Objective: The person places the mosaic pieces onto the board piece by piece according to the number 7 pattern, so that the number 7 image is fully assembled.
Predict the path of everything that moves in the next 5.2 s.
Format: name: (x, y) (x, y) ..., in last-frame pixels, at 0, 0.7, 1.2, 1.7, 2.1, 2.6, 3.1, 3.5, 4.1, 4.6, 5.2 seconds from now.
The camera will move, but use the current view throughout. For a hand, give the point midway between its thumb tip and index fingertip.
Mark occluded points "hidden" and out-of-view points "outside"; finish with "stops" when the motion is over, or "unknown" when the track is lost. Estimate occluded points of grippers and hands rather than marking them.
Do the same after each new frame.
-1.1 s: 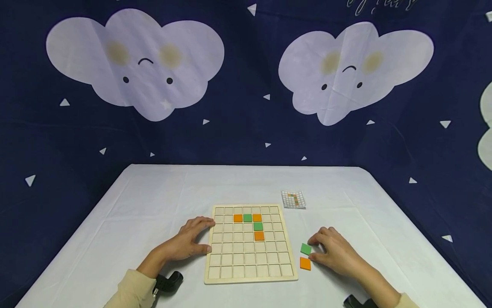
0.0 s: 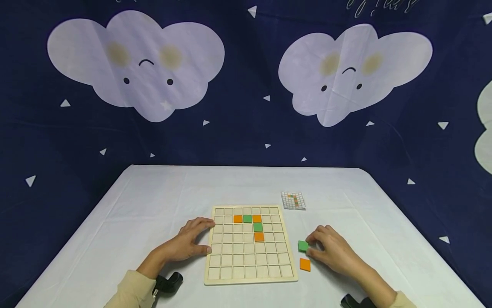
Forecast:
green square mosaic tile: (303, 246) (291, 238) (281, 237) (270, 240) (266, 242) (262, 245) stops
right hand: (307, 248) (295, 241) (285, 240) (274, 243) (270, 244) (265, 247) (264, 249) (263, 249) (264, 248) (272, 246) (285, 249)

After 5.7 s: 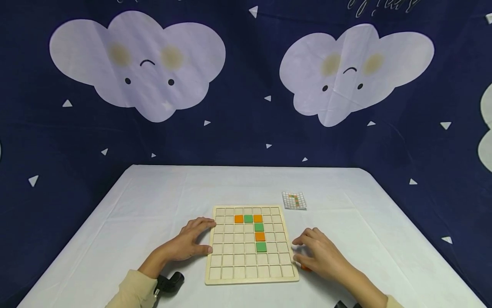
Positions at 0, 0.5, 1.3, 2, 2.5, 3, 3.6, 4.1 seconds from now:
orange square mosaic tile: (305, 267) (305, 267) (305, 267) (306, 264) (305, 263) (304, 261) (298, 253) (287, 251)
right hand: (295, 253) (299, 256) (307, 268) (310, 266) (310, 265) (310, 264) (303, 257) (292, 253)

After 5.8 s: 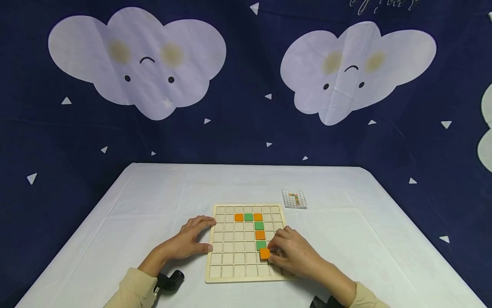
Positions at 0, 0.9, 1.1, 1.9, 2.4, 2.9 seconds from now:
right hand: (269, 257) (266, 259) (266, 259) (266, 259) (268, 256) (274, 247)

